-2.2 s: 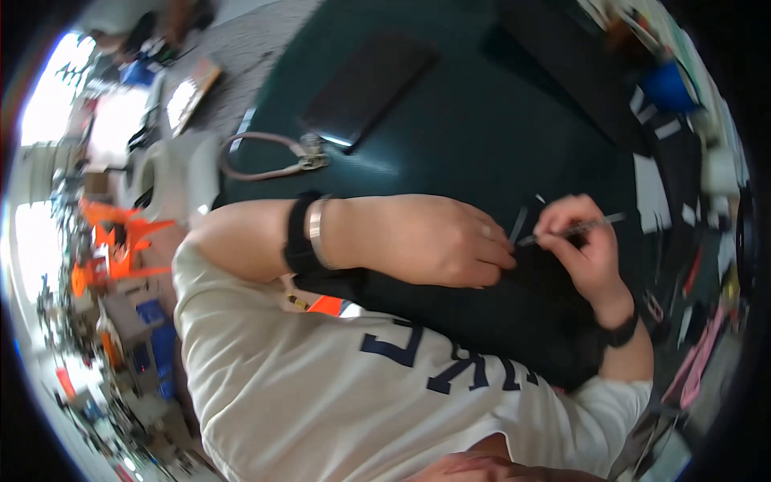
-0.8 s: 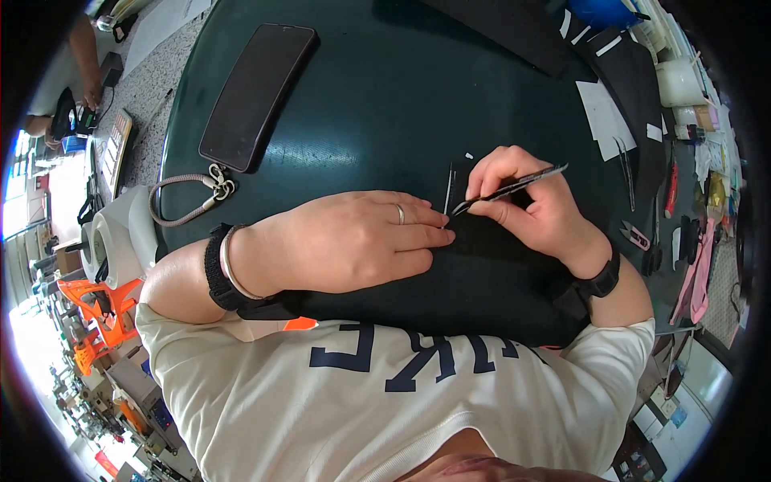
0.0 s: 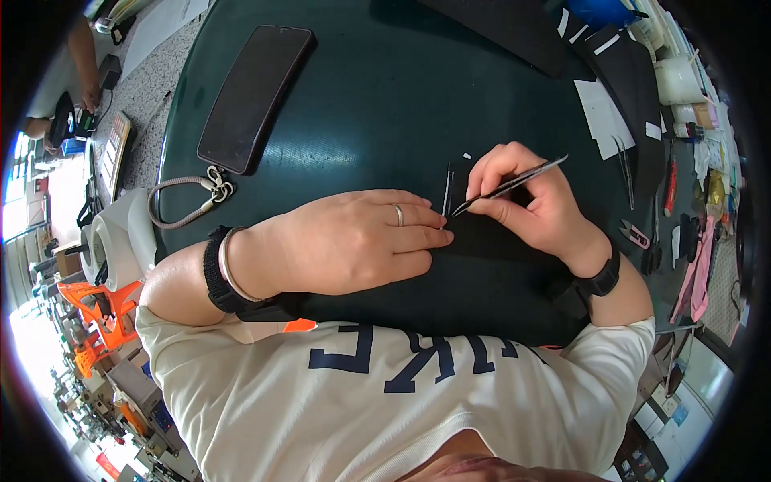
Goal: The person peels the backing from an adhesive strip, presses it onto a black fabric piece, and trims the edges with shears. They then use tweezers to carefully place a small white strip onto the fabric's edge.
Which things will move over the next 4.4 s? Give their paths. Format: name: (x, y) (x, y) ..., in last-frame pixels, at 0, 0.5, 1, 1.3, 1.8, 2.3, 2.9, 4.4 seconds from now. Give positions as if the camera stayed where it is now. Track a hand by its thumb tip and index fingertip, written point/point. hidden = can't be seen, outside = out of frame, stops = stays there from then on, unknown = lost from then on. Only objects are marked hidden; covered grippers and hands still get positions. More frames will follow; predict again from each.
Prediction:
left hand: (401, 270)/(407, 260) (402, 253)/(407, 239) (403, 255)/(405, 241) (399, 254)/(406, 239) (396, 256)/(407, 244) (393, 257)/(403, 246) stops

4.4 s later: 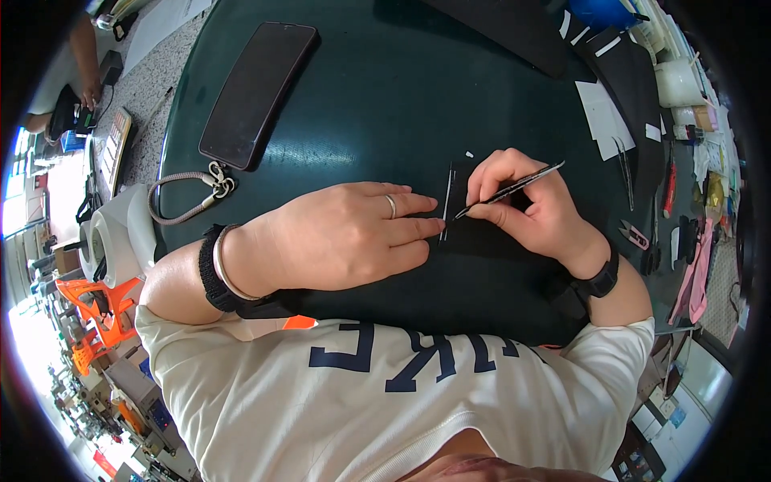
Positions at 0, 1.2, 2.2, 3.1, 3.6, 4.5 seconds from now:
black curved-tip tweezers: (508, 189) (508, 190) (512, 188) (502, 202) stops

